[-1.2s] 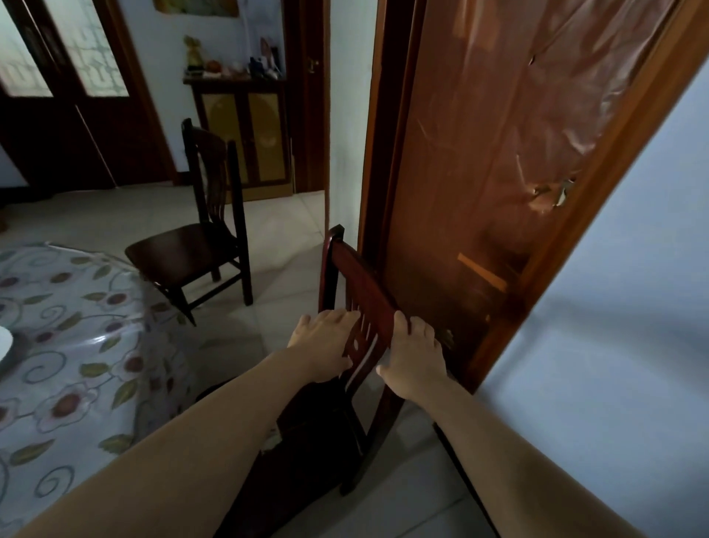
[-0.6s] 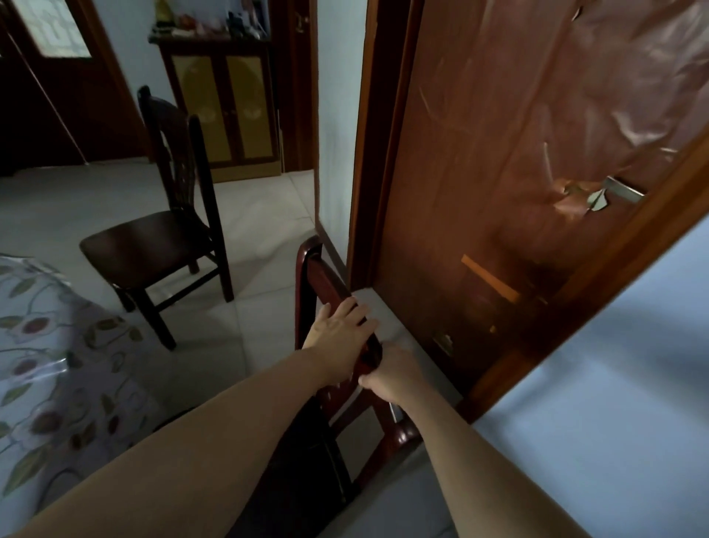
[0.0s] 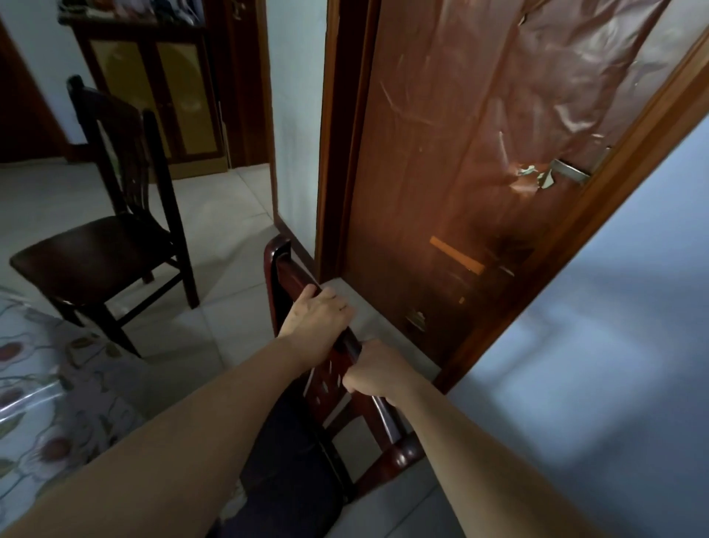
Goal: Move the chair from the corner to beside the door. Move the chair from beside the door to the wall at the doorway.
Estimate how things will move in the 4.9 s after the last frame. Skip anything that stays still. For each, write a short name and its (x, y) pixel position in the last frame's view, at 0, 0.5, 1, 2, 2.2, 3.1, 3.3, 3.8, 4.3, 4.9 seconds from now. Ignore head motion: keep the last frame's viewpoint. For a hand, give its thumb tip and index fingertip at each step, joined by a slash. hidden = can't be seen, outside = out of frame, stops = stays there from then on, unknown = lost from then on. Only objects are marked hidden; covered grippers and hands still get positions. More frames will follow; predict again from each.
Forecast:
dark wooden chair with sticker on seat: (316, 416) (336, 453) (530, 481) (592, 451) (588, 451) (578, 473) (578, 473) (578, 473) (578, 473) hidden
left hand: (334, 321)/(347, 311) (356, 342)/(366, 355) (557, 392)/(572, 383) (662, 376)/(680, 370) (661, 376)/(676, 372) (619, 406)/(646, 368) (619, 411)/(640, 369) (539, 412)/(547, 357) (309, 359)/(315, 306) (114, 293)/(111, 245)
right hand: (354, 386)/(350, 378) (384, 443)/(380, 422) (636, 494)/(600, 439) outside/(708, 415) (707, 428)/(707, 415) outside outside (625, 454)/(630, 401) (386, 369)/(403, 322) (199, 272)/(212, 235)

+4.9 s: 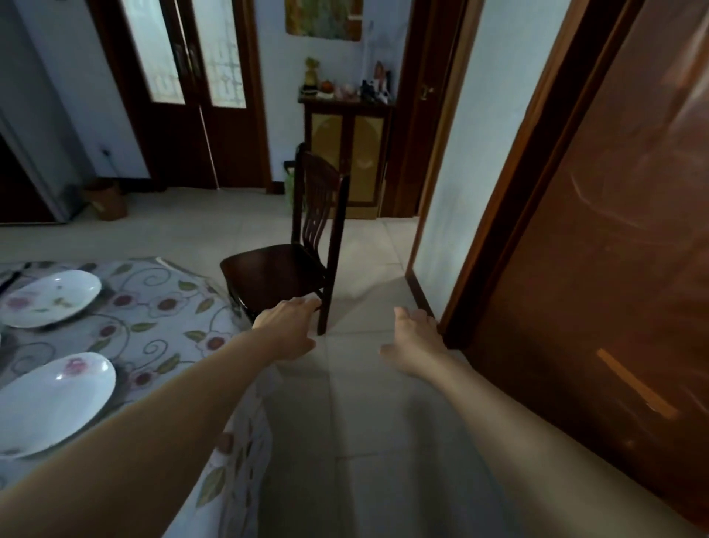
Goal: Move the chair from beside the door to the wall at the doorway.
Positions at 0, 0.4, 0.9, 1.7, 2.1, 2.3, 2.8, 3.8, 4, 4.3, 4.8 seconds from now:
dark wooden chair with plain seat: (301, 253) (301, 253) (301, 253) (301, 253) (312, 249) (312, 245) (328, 223) (419, 214) (424, 214) (428, 211) (427, 200)
left hand: (314, 339)/(320, 296) (336, 258)/(335, 225) (315, 204)/(311, 181) (319, 164)/(326, 148) (321, 168)/(327, 165) (320, 166)/(324, 165) (332, 150)/(335, 151) (439, 159)/(442, 161) (447, 163)/(452, 166) (453, 169)/(459, 172) (446, 170)/(457, 169)
right hand: (383, 343)/(397, 308) (379, 255)/(388, 237) (341, 200)/(350, 182) (327, 168)/(334, 163) (324, 175)/(326, 177) (321, 174)/(323, 178) (335, 163)/(335, 161) (440, 174)/(441, 175) (449, 177)/(452, 179) (458, 177)/(463, 179) (461, 179)/(470, 178)

